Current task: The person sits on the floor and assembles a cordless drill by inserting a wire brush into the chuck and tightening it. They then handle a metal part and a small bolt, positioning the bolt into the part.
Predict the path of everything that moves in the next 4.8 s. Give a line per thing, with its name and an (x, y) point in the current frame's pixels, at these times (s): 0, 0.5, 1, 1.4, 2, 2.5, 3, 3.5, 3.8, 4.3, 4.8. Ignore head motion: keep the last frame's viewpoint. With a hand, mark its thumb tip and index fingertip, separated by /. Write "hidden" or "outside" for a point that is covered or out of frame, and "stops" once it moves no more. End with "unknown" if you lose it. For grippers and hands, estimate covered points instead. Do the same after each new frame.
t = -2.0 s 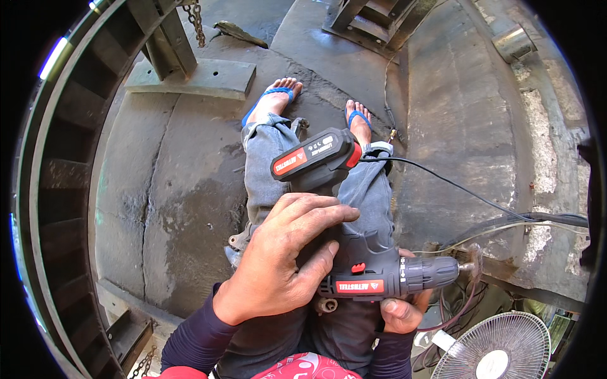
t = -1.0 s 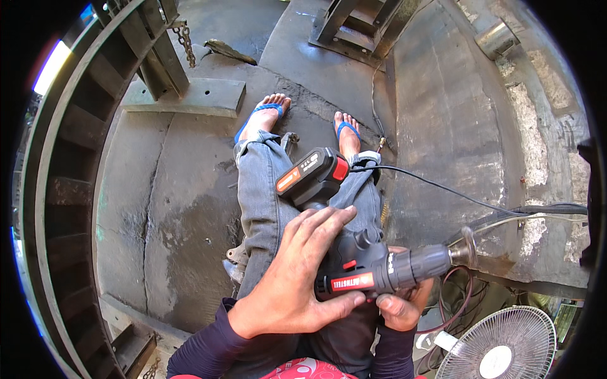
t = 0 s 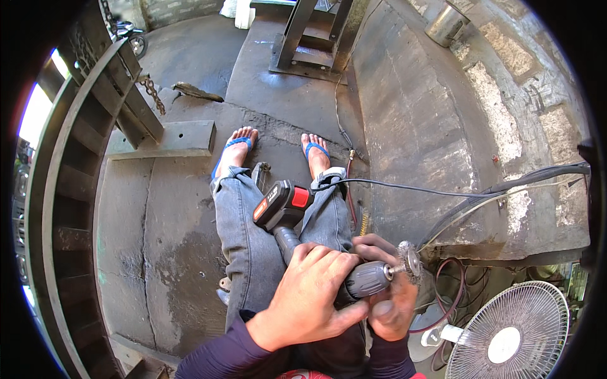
gray and red cordless drill: (299, 248) (294, 225) (297, 233) (307, 231) (312, 238) (306, 244) (308, 236) (306, 240) (291, 248) (294, 252) (354, 218)
round wire wheel brush: (410, 262) (382, 285) (338, 255) (271, 258) (215, 273) (200, 274) (229, 270) (243, 256) (181, 193) (248, 300) (277, 319)
left hand: (360, 303)/(359, 262) (343, 302)/(346, 259) (338, 290)/(322, 253) (275, 300)/(291, 235) (242, 316)/(270, 277) (264, 311)/(237, 255) (279, 299)/(229, 238) (254, 288)/(261, 240) (155, 215)/(197, 192) (257, 315)/(254, 292) (283, 326)/(281, 315)
right hand: (380, 308)/(365, 249) (321, 324)/(286, 280) (340, 292)/(341, 246) (282, 317)/(262, 246) (259, 317)/(256, 278) (237, 321)/(244, 272) (247, 320)/(246, 263) (256, 304)/(252, 256) (277, 292)/(272, 245) (286, 280)/(289, 225) (401, 182)/(370, 156)

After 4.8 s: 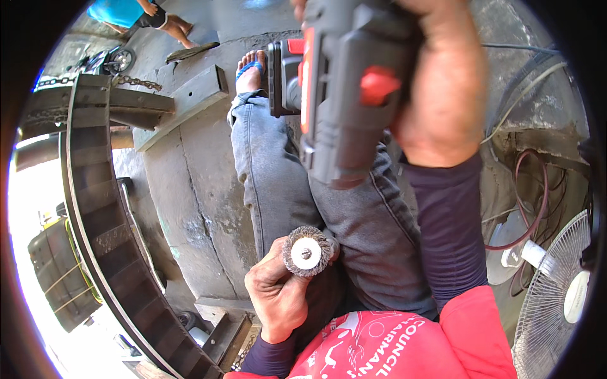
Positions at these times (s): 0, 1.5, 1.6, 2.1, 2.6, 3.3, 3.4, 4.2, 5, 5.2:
gray and red cordless drill: (346, 85) (422, 187) (423, 184) (432, 185) (440, 183) stops
round wire wheel brush: (307, 252) (317, 263) (316, 260) (273, 239) (261, 237) (297, 252) (313, 272) (312, 222) (346, 206) (341, 213)
dark red rotary die grinder: (327, 250) (327, 250) (327, 250) (327, 250) (327, 250) (352, 327) (363, 343) (329, 299) (332, 295) (335, 292)
left hand: (317, 260)/(312, 245) (311, 261)/(317, 246) (310, 259)/(315, 243) (300, 244)/(294, 231) (289, 249)/(288, 233) (319, 269)/(306, 233) (334, 288)/(321, 256) (320, 256)/(341, 217) (326, 269)/(352, 264) (330, 266)/(354, 259)
right hand: outside (428, 165)/(421, 161) (431, 164)/(423, 157) (435, 160)/(456, 142) (336, 260)/(329, 222) (352, 331)/(358, 306) (357, 345)/(365, 312) (366, 284)/(372, 207) (352, 241)/(346, 185) (347, 253)/(346, 192)

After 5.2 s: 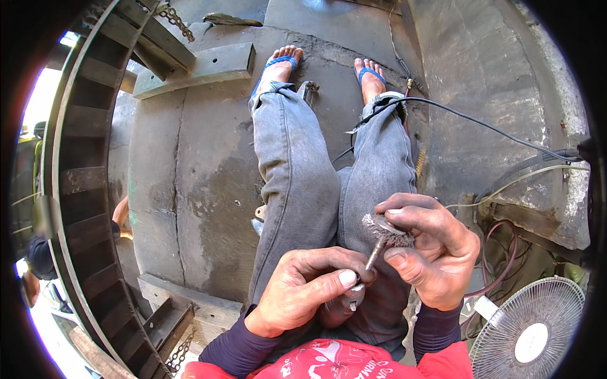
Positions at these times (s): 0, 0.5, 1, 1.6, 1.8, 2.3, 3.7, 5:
round wire wheel brush: (387, 230) (381, 239) (386, 239) (386, 241) (385, 237) (398, 259) (294, 202) (371, 212)
dark red rotary die grinder: (343, 303) (344, 301) (344, 301) (344, 301) (345, 302) hidden (380, 326) (380, 326)
small dark metal chuck key: hidden hidden hidden hidden hidden (587, 190) (571, 227) (470, 279)
left hand: (348, 278)/(365, 275) (349, 268)/(367, 264) (355, 262)/(371, 260) (360, 263)/(373, 264) (355, 266)/(370, 264) (343, 254)/(353, 223) (314, 223)/(310, 199) (398, 246)/(374, 172)
right hand: (385, 267)/(394, 213) (376, 269)/(388, 227) (380, 264)/(386, 230) (381, 262)/(384, 231) (376, 260)/(378, 230) (391, 279)/(405, 246) (559, 214)/(560, 205) (414, 273)/(434, 251)

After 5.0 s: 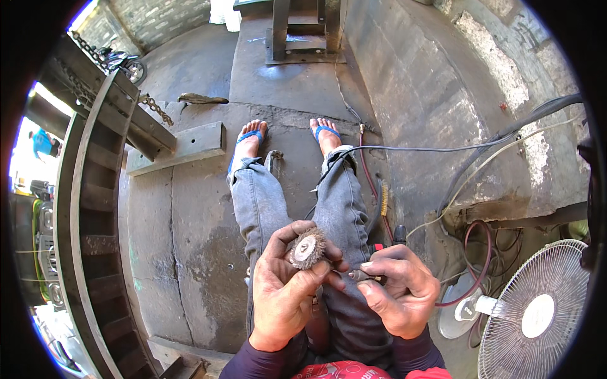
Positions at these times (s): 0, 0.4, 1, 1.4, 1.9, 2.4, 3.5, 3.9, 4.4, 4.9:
round wire wheel brush: (306, 249) (310, 267) (302, 273) (306, 272) (300, 273) (303, 287) (312, 299) (309, 296) (302, 290) (320, 261)
small dark metal chuck key: (372, 277) (358, 276) (350, 280) (354, 282) (356, 282) (345, 283) (343, 289) (341, 292) (344, 287) hidden
small metal collet sleeve: (355, 275) (344, 274) (337, 276) (339, 279) (346, 280) (338, 282) (336, 289) hidden hidden hidden
left hand: (327, 268)/(308, 221) (345, 277)/(313, 239) (338, 277)/(304, 245) (335, 275)/(304, 243) (332, 281)/(312, 248) (324, 283)/(307, 261) (339, 295)/(317, 275) (334, 292)/(317, 274) (335, 286)/(311, 268) (344, 267)/(328, 249)
right hand: (359, 288)/(367, 267) (352, 282)/(359, 268) (344, 287)/(351, 273) (347, 287)/(354, 276) (352, 289)/(355, 274) (349, 289)/(350, 274) (347, 296)/(348, 282) (348, 298)/(350, 285) (344, 293)/(347, 279) (358, 273)/(354, 268)

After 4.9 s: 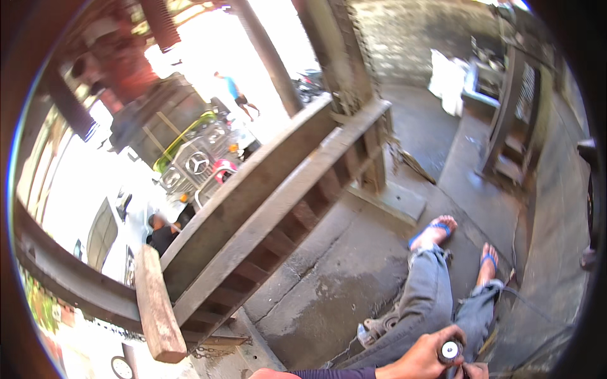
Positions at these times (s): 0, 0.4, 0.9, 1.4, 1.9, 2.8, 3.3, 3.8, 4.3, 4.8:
round wire wheel brush: (451, 350) (455, 346) (445, 352) (435, 359) (435, 358) (433, 359) (433, 356) (434, 346) (427, 339) (421, 337)
small dark metal chuck key: hidden hidden hidden (469, 369) (478, 360) (480, 363) (478, 360) (493, 362) hidden hidden
small metal collet sleeve: hidden hidden hidden hidden (459, 368) (457, 367) (455, 367) (448, 367) (434, 350) (430, 351)
left hand: (459, 362)/(462, 345) (462, 358)/(465, 342) (463, 363)/(466, 351) (451, 371)/(455, 350) (452, 371)/(455, 352) (447, 371)/(452, 351) (450, 368)/(451, 353) (446, 366)/(447, 345) (433, 353)/(429, 337) (428, 352)/(421, 338)
right hand: (462, 371)/(463, 366) (469, 368)/(470, 364) (471, 368)/(467, 364) (456, 378)/(463, 370) (461, 377)/(467, 372) (459, 375)/(462, 370) (459, 376)/(462, 368) (475, 375)/(480, 359) unknown

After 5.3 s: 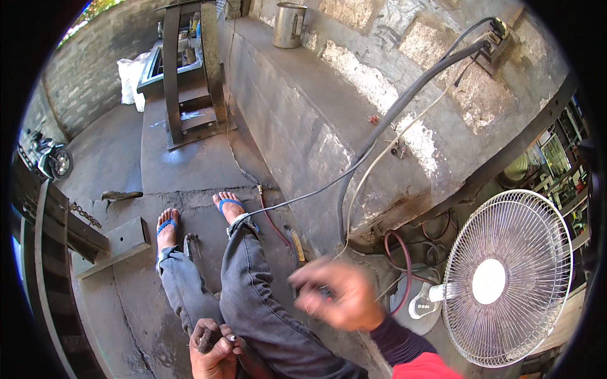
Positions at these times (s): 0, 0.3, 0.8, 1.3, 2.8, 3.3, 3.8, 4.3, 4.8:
round wire wheel brush: (207, 340) (218, 343) (219, 342) (216, 343) (214, 343) (214, 343) (216, 353) (202, 347) (205, 326)
small metal collet sleeve: (230, 338) (246, 338) (264, 324) (251, 335) (244, 346) (246, 345) (253, 347) (253, 336) (252, 325)
left hand: (229, 341)/(213, 327) (242, 339)/(224, 321) (245, 334)/(230, 325) (239, 339)/(225, 327) (231, 351)/(209, 319) (231, 349)/(211, 320) (239, 357)/(217, 330) (225, 347)/(206, 326) (224, 333)/(214, 310)
right hand: (310, 293)/(308, 272) (254, 345)/(242, 327) (267, 329)/(259, 315) (258, 341)/(248, 329) (251, 350)/(245, 342) (250, 349)/(246, 338) (247, 357)/(247, 337) (252, 354)/(248, 332) (260, 327)/(247, 315)

